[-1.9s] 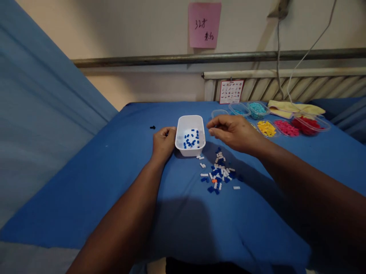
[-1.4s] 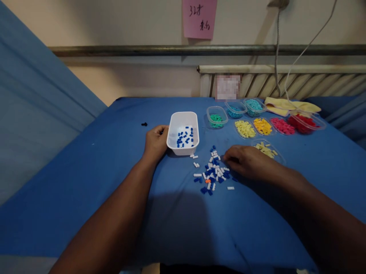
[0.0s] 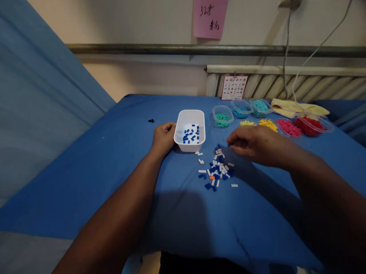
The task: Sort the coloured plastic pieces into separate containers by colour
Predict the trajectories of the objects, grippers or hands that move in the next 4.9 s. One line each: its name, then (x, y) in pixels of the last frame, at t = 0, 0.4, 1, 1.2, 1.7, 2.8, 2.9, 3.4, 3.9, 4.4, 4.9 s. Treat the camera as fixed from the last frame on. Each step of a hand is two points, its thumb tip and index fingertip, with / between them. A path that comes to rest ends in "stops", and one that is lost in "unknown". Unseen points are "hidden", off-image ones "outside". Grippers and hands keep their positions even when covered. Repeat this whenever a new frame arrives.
right hand: (233, 148)/(227, 147) (213, 130)/(208, 131) (224, 148)/(219, 149) (228, 148)/(219, 149) (214, 126)/(210, 121) (224, 162)/(217, 164) (224, 160)/(217, 163) (225, 164)/(216, 164) (223, 161)/(216, 162) (223, 151)/(220, 149) (204, 134)/(201, 129)

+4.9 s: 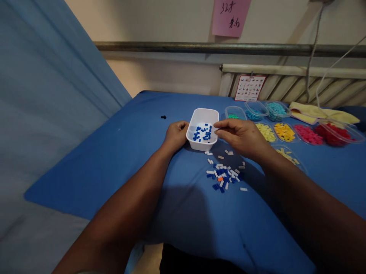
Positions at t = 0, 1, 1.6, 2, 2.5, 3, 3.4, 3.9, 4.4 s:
left hand: (192, 125)/(192, 130) (186, 113)/(188, 119) (183, 114)/(186, 119) (173, 106)/(179, 108) (254, 164)/(250, 160) (171, 129)/(170, 131) (188, 138)/(187, 140) (234, 169)/(228, 173) (209, 171)/(209, 173)
right hand: (215, 132)/(212, 127) (225, 178)/(222, 185) (228, 177)/(230, 181) (234, 181)/(230, 182) (245, 166)/(241, 164) (243, 174)/(236, 174) (243, 174)/(239, 175) (245, 159)/(242, 160) (243, 159)/(240, 159)

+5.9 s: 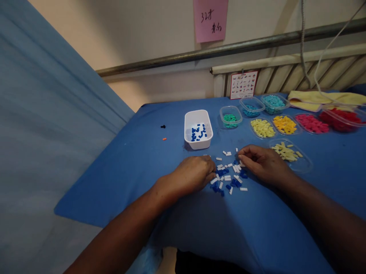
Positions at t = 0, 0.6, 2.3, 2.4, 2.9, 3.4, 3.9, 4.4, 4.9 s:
left hand: (216, 177)/(212, 178) (162, 134)/(164, 136) (227, 173)/(227, 179) (226, 174)/(226, 179) (223, 171)/(226, 175) (199, 133)/(203, 125) (219, 175)/(217, 178) (220, 176)/(217, 178) (216, 158)/(221, 156)
right hand: (241, 158)/(239, 158) (240, 156)/(238, 157) (240, 155)/(238, 157) (240, 155)/(239, 157) (240, 156)/(239, 157) (239, 156)/(238, 157) (240, 156)/(239, 158) (242, 155)/(239, 155) (238, 163)/(231, 163)

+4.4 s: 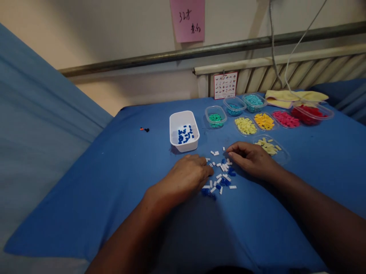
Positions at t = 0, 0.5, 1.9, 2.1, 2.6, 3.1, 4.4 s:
left hand: (209, 178)/(207, 180) (205, 161)/(209, 158) (207, 174)/(203, 179) (208, 186)/(206, 184) (206, 200)/(208, 192) (212, 204)/(214, 201) (204, 189)/(210, 184)
right hand: (229, 154)/(227, 155) (226, 163)/(219, 164) (214, 146)/(210, 147) (238, 171)/(230, 171) (235, 180)/(229, 181) (240, 199)/(238, 205) (235, 181)/(227, 174)

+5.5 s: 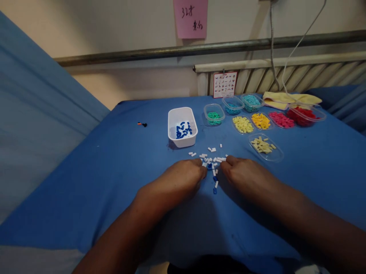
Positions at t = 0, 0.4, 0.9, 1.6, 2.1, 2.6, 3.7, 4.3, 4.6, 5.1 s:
left hand: (200, 178)/(200, 185) (198, 171)/(202, 174) (174, 124)/(175, 119) (172, 135)/(172, 121) (171, 126)/(172, 119) (196, 142)/(199, 132) (201, 186)/(208, 186) (190, 137)/(193, 132) (197, 150)/(203, 148) (198, 148)/(204, 145)
right hand: (232, 172)/(226, 176) (229, 170)/(226, 174) (232, 169)/(225, 171) (194, 126)/(187, 125) (212, 169)/(207, 168) (208, 170)/(208, 172) (230, 176)/(226, 177) (201, 142)/(199, 140) (212, 140)/(206, 137) (206, 147)/(200, 137)

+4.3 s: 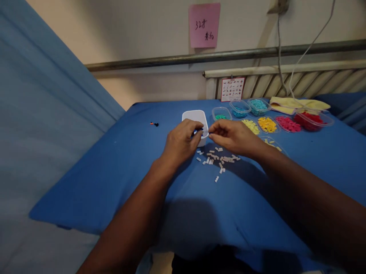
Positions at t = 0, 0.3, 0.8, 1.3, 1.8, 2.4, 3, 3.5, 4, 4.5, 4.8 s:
white plastic tub: (196, 124) (196, 124) (196, 124) (196, 124) (196, 124) (185, 123) stops
bunch of white plastic pieces: (217, 159) (217, 159) (216, 159) (219, 163) (222, 170) (221, 164) (220, 159) stops
left hand: (201, 134)/(203, 130) (207, 146)/(213, 145) (208, 145)/(213, 144) (206, 139)/(210, 137) (216, 148)/(216, 138) (188, 137)/(187, 138) (217, 163)/(212, 135) (211, 153)/(202, 124) (211, 155)/(205, 127) (211, 158)/(205, 129) (211, 154)/(213, 132)
right hand: (211, 140)/(209, 137) (221, 139)/(215, 136) (215, 145)/(209, 136) (222, 139)/(217, 136) (220, 154)/(215, 145) (209, 163)/(204, 162) (227, 159)/(232, 130) (233, 155)/(236, 126) (232, 155)/(234, 127) (233, 154)/(235, 128) (232, 154)/(229, 133)

